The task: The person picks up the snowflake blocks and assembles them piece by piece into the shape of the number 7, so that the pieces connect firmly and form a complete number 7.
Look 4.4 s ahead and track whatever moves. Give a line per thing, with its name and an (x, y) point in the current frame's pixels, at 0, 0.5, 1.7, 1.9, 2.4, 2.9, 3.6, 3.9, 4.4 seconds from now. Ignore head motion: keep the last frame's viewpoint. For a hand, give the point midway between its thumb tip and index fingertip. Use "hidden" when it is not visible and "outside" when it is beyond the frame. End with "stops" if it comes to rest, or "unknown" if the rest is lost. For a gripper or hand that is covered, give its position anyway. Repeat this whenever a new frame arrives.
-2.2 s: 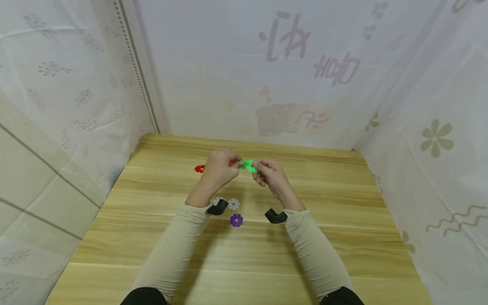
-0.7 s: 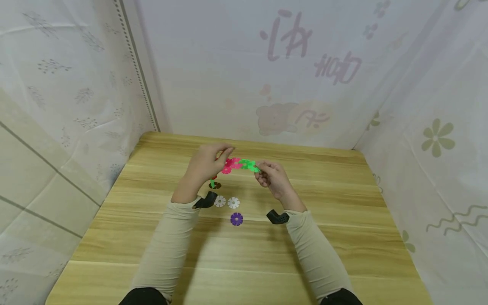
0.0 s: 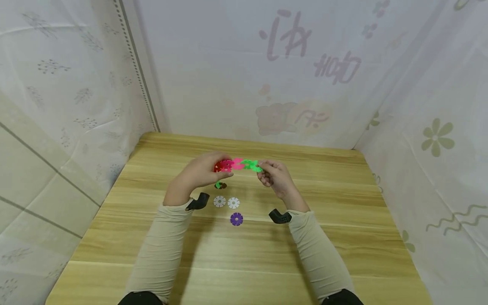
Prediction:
white snowflake block: (233, 202) (233, 202) (233, 202) (233, 202) (234, 202) (252, 167) (256, 163) (256, 166) (254, 170)
left hand: (225, 168) (236, 166) (232, 163) (231, 163) (229, 159) (229, 160) (233, 164) (233, 166) (234, 170)
right hand: (252, 166) (249, 165) (230, 192) (227, 200) (229, 201) (244, 170) (247, 167) (247, 170) (246, 175)

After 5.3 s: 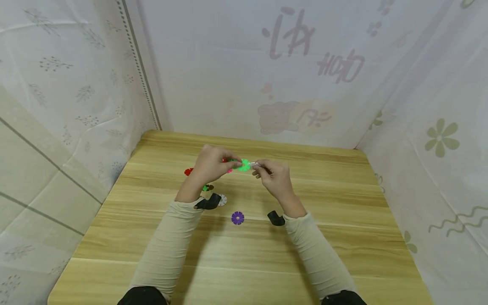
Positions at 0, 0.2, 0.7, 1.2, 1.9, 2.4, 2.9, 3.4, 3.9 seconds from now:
purple snowflake block: (238, 218) (238, 218) (238, 218) (238, 218) (238, 218) (238, 218) (238, 217) (245, 201) (265, 165)
right hand: (247, 167) (247, 166) (248, 166) (247, 166) (244, 171) (237, 213) (232, 219) (239, 204) (259, 165)

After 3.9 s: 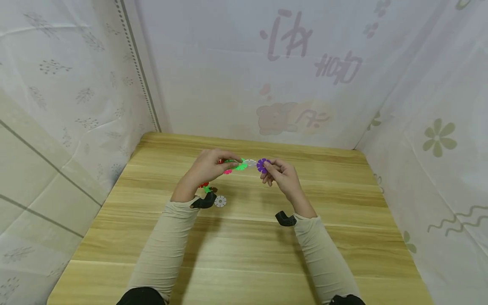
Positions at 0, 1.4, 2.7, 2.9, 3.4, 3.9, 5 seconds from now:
multicolored snowflake block assembly: (218, 163) (204, 160) (203, 159) (204, 159) (203, 159) (204, 159) (220, 161)
purple snowflake block: (263, 165) (253, 170) (253, 170) (254, 171) (254, 170) (255, 169) (262, 170)
left hand: (233, 165) (240, 166) (242, 164) (242, 164) (243, 164) (245, 163) (214, 166)
right hand: (257, 165) (248, 170) (250, 167) (250, 167) (251, 166) (252, 165) (259, 166)

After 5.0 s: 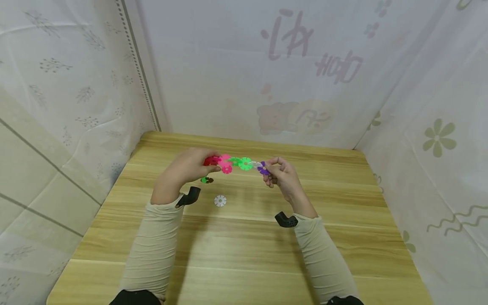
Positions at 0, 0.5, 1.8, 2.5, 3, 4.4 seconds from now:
multicolored snowflake block assembly: (220, 160) (221, 162) (214, 163) (208, 160) (209, 161) (212, 167)
white snowflake block: (255, 163) (256, 163) (246, 165) (241, 159) (241, 160) (242, 167)
purple snowflake block: (263, 169) (264, 168) (255, 168) (251, 162) (250, 162) (251, 168)
pink snowflake block: (226, 169) (226, 169) (226, 169) (227, 171) (238, 174) (263, 169)
left hand: (214, 165) (225, 164) (220, 166) (214, 161) (214, 162) (231, 169)
right hand: (260, 165) (260, 164) (253, 163) (220, 172) (231, 176) (254, 172)

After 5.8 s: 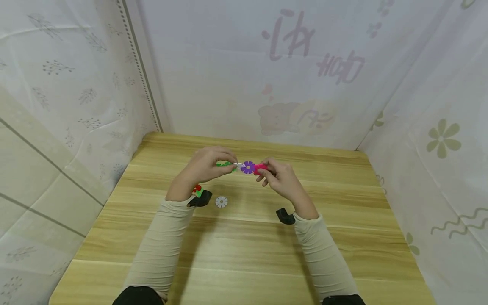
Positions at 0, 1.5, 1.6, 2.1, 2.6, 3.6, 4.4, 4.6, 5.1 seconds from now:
multicolored snowflake block assembly: (210, 166) (199, 165) stops
right hand: (251, 172) (252, 168) (252, 168) (251, 168) (251, 168) (250, 168) (234, 186) (223, 199) (213, 203)

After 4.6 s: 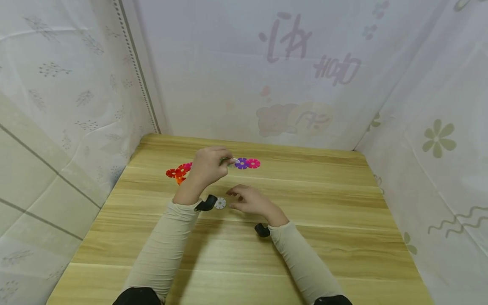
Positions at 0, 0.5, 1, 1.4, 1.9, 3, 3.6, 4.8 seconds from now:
white snowflake block: (220, 202) (220, 203) (230, 198) (266, 168) stops
right hand: (221, 200) (211, 204) (222, 200) (255, 170) (256, 165) stops

